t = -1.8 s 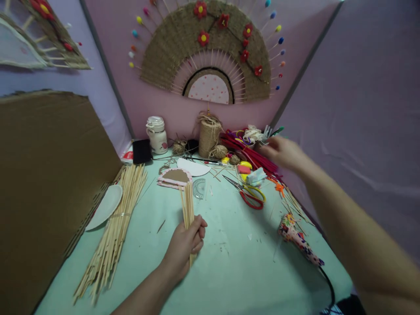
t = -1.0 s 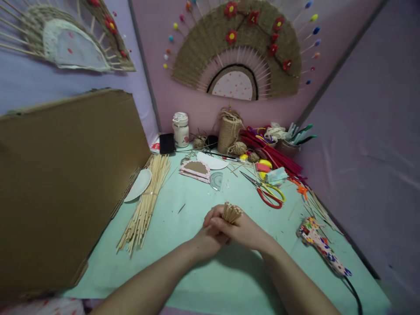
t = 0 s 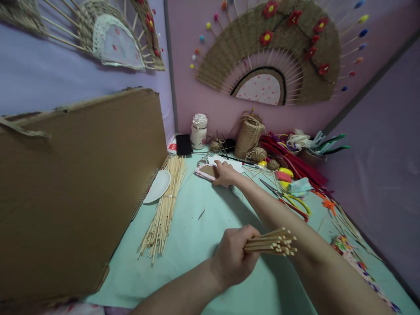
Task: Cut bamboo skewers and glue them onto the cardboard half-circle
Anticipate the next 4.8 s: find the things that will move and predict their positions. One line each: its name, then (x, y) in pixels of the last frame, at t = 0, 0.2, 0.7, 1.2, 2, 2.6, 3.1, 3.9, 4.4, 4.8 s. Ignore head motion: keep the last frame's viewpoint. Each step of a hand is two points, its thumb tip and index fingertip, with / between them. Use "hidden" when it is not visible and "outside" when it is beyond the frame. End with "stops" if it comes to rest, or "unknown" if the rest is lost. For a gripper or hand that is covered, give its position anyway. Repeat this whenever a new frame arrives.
small bundle of cut bamboo skewers: (257, 244) (256, 243) (209, 204) (254, 186) (224, 185) (227, 188) (229, 188) (225, 192) stops
cardboard half-circle with pink trim: (209, 171) (210, 169) (254, 234) (261, 239) (249, 239) (249, 239) (249, 239) (249, 239) (257, 245) (257, 248)
single bamboo skewer: hidden hidden hidden hidden hidden hidden hidden (228, 179) (213, 222) (221, 244)
left hand: (256, 247)/(258, 251) (256, 246)/(257, 250) (232, 204)/(231, 213) (264, 197)/(255, 203) (222, 191)/(220, 193) (228, 194)/(221, 182) (226, 194)/(223, 194) (232, 184)/(226, 172) (229, 228)/(207, 206) (226, 240)/(211, 223)
right hand: (213, 184)/(214, 164) (214, 181)/(216, 160) (266, 260)/(251, 212) (274, 212)/(266, 205) (254, 244)/(247, 219) (252, 241)/(247, 223) (253, 242)/(248, 223) (254, 243)/(248, 224) (273, 259)/(268, 233) (301, 258)/(295, 251)

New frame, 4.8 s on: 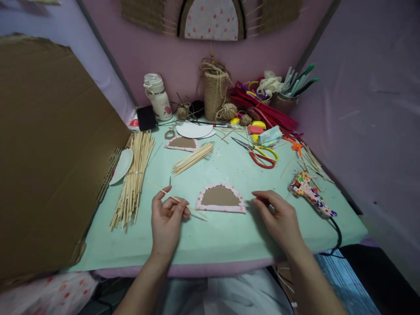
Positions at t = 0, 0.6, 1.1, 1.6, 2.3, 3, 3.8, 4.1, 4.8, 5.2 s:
single bamboo skewer: (181, 204) (193, 198) (217, 179) (215, 181) (204, 192) (209, 177) stops
floral-patterned hot glue gun: (309, 192) (309, 192) (308, 188) (313, 190) (249, 189) (236, 188) stops
left hand: (185, 200)/(171, 189) (210, 206)/(201, 195) (222, 171)/(223, 177) (222, 176)/(222, 185) (213, 179)/(209, 188) (214, 182)/(212, 190) stops
right hand: (256, 198)/(252, 194) (218, 225)/(213, 220) (311, 198)/(319, 185) (315, 195)/(315, 185) (244, 196)/(257, 209) (228, 191)/(240, 204) (226, 190)/(239, 203) (226, 190)/(241, 203) (226, 191)/(242, 205) (227, 191)/(244, 205)

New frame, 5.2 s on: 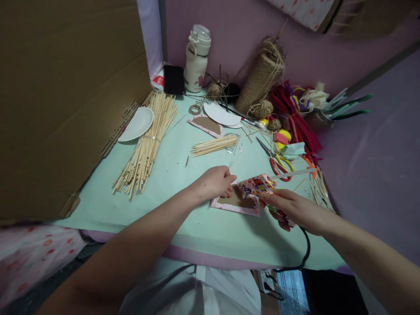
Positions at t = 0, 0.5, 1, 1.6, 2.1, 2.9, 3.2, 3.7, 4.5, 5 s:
single bamboo skewer: (234, 166) (234, 166) (234, 166) (234, 165) (233, 165) (233, 161) (244, 159) (240, 164) stops
floral-patterned hot glue gun: (260, 189) (260, 186) (259, 184) (258, 183) (259, 183) (296, 204) (314, 219) (307, 220) stops
left hand: (236, 177)/(231, 183) (234, 177)/(231, 182) (235, 177)/(230, 182) (236, 177)/(231, 182) (235, 177)/(230, 182) (238, 164)/(232, 170) (252, 156)/(244, 158) (247, 163)/(241, 167) (243, 166)/(239, 169) (244, 161)/(234, 164)
right hand: (257, 191)/(265, 209) (258, 188)/(262, 204) (257, 187)/(260, 202) (257, 186)/(263, 202) (257, 186)/(263, 202) (290, 207)/(279, 218) (308, 224)/(291, 226) (300, 225)/(300, 248) (299, 224)/(297, 247) (301, 224)/(300, 243)

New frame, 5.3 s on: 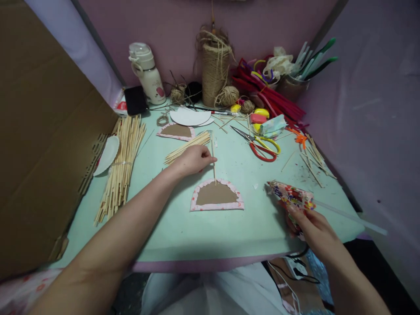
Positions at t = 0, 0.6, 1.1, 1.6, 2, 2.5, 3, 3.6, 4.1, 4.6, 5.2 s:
left hand: (216, 158)/(208, 163) (216, 169)/(221, 166) (217, 173)/(216, 172) stops

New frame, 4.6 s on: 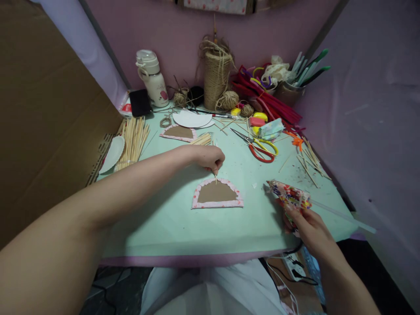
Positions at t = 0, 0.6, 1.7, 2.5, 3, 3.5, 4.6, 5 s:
single bamboo skewer: hidden hidden hidden hidden hidden hidden (188, 144) (178, 174)
left hand: (215, 174)/(214, 170) (215, 175)/(214, 170) (215, 174)/(214, 171) (220, 167)/(219, 165) (173, 150)/(173, 152) (182, 145)/(184, 147) (200, 153)/(195, 154) (185, 174)/(180, 178)

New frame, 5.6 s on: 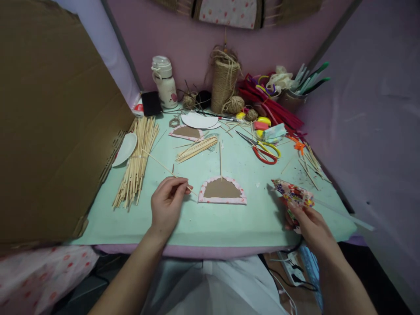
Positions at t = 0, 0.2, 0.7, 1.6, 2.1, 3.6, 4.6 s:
single bamboo skewer: (169, 171) (169, 179) (168, 183) (167, 205) (170, 208) stops
floral-patterned hot glue gun: (294, 195) (298, 200) (246, 220) (241, 219) (227, 216) (218, 214) (220, 214)
left hand: (186, 184)/(186, 180) (186, 189)/(187, 187) (184, 192)/(189, 188) (182, 205)/(179, 211) (187, 211)/(191, 208) stops
right hand: (286, 201)/(285, 215) (290, 208)/(278, 208) (242, 230)/(234, 235) (238, 230)/(233, 236) (222, 227)/(221, 238) (214, 222)/(218, 239) (215, 222)/(220, 241)

